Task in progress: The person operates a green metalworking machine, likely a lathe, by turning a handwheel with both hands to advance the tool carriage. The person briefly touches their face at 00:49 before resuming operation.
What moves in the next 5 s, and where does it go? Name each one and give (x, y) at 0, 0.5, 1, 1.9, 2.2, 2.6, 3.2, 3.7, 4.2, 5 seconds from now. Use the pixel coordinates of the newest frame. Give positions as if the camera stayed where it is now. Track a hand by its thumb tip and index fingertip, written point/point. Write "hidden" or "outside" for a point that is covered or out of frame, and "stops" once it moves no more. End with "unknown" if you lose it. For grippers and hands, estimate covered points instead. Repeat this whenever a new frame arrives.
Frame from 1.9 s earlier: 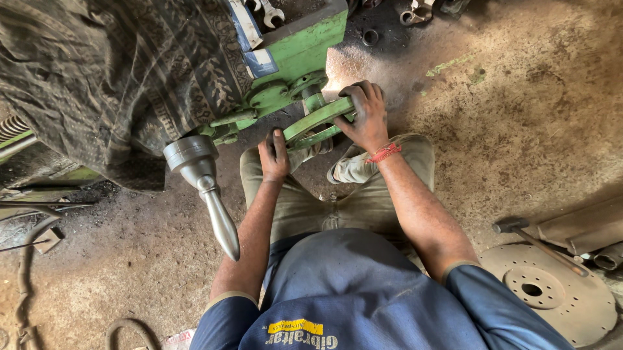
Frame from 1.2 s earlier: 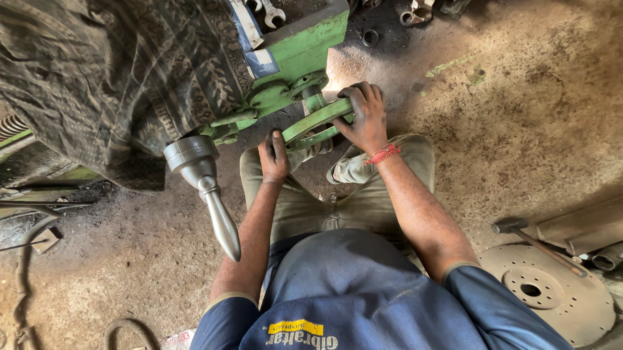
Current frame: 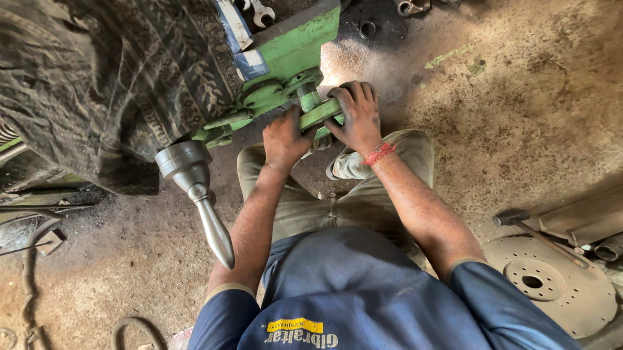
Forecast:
left hand: (315, 127)/(300, 111) (312, 128)/(297, 117) (310, 128)/(296, 115) (308, 127)/(294, 119) (307, 127)/(294, 119) (307, 127)/(294, 120) (306, 127)/(293, 120) stops
right hand: (328, 122)/(332, 93) (325, 123)/(329, 95) (324, 124)/(330, 95) (322, 124)/(326, 95) (322, 125)/(326, 96) (321, 125)/(324, 97) (320, 125)/(322, 98) stops

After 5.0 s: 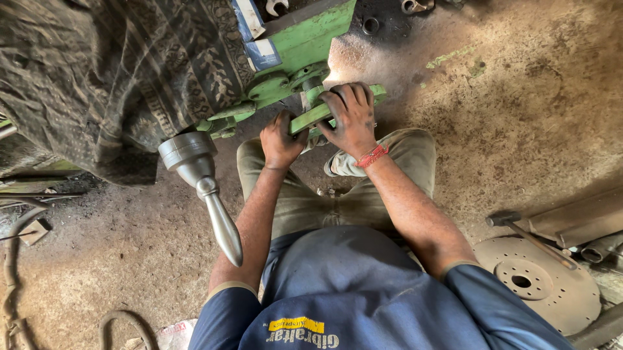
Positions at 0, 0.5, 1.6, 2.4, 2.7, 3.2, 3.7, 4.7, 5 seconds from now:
right hand: (320, 123)/(323, 96) (319, 125)/(322, 97) (318, 127)/(319, 98) (317, 128)/(317, 101) (315, 129)/(316, 101) (315, 129)/(315, 103) (313, 130)/(312, 103) stops

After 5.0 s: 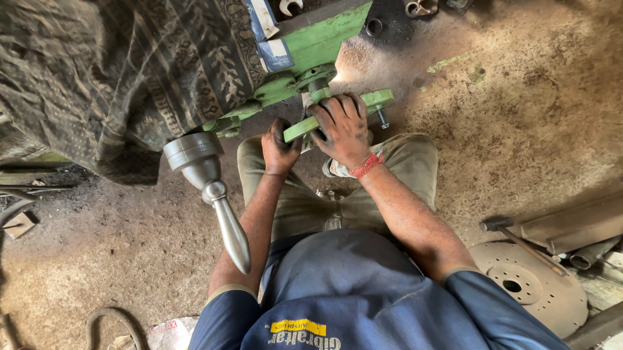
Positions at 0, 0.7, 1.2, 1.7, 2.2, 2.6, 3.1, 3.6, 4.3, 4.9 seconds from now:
right hand: (312, 133)/(313, 105) (311, 133)/(310, 108) (309, 133)/(308, 109) (308, 135)/(305, 111) (309, 135)/(306, 112) (306, 134)/(303, 113) (307, 133)/(303, 112) (310, 133)/(306, 112) (326, 131)/(330, 101) (338, 115)/(356, 91)

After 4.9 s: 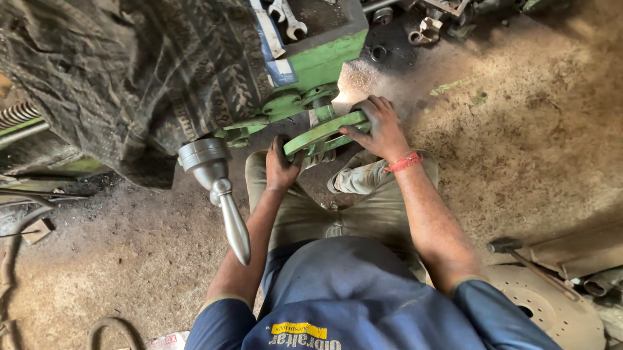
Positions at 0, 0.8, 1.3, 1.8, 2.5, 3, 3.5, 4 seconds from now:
left hand: (301, 150)/(291, 140) (325, 140)/(313, 122) (323, 141)/(310, 125) (322, 141)/(310, 126) (320, 141)/(308, 128) stops
right hand: (341, 130)/(358, 109) (333, 130)/(353, 110) (330, 133)/(351, 110) (329, 134)/(350, 110) (327, 134)/(348, 110) (326, 136)/(347, 112) stops

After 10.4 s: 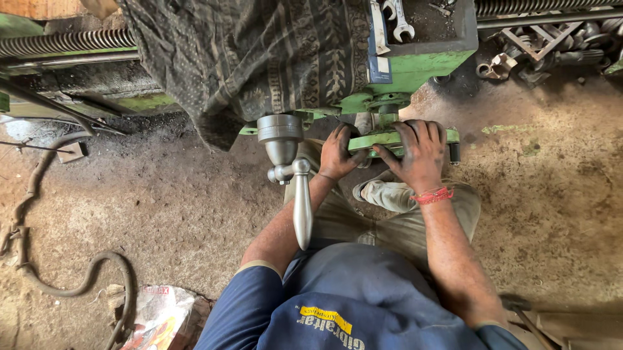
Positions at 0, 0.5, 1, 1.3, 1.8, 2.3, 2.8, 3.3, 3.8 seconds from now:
left hand: (366, 151)/(356, 137) (367, 151)/(355, 136) (378, 149)/(373, 127) (378, 148)/(374, 123) (372, 147)/(366, 127) (370, 147)/(364, 128) (369, 148)/(363, 126) (367, 148)/(360, 130) (366, 147)/(359, 133)
right hand: (375, 147)/(398, 125) (413, 139)/(431, 124) (408, 138)/(430, 123) (398, 141)/(423, 124) (393, 144)/(417, 125) (388, 145)/(416, 124) (388, 145)/(416, 125) stops

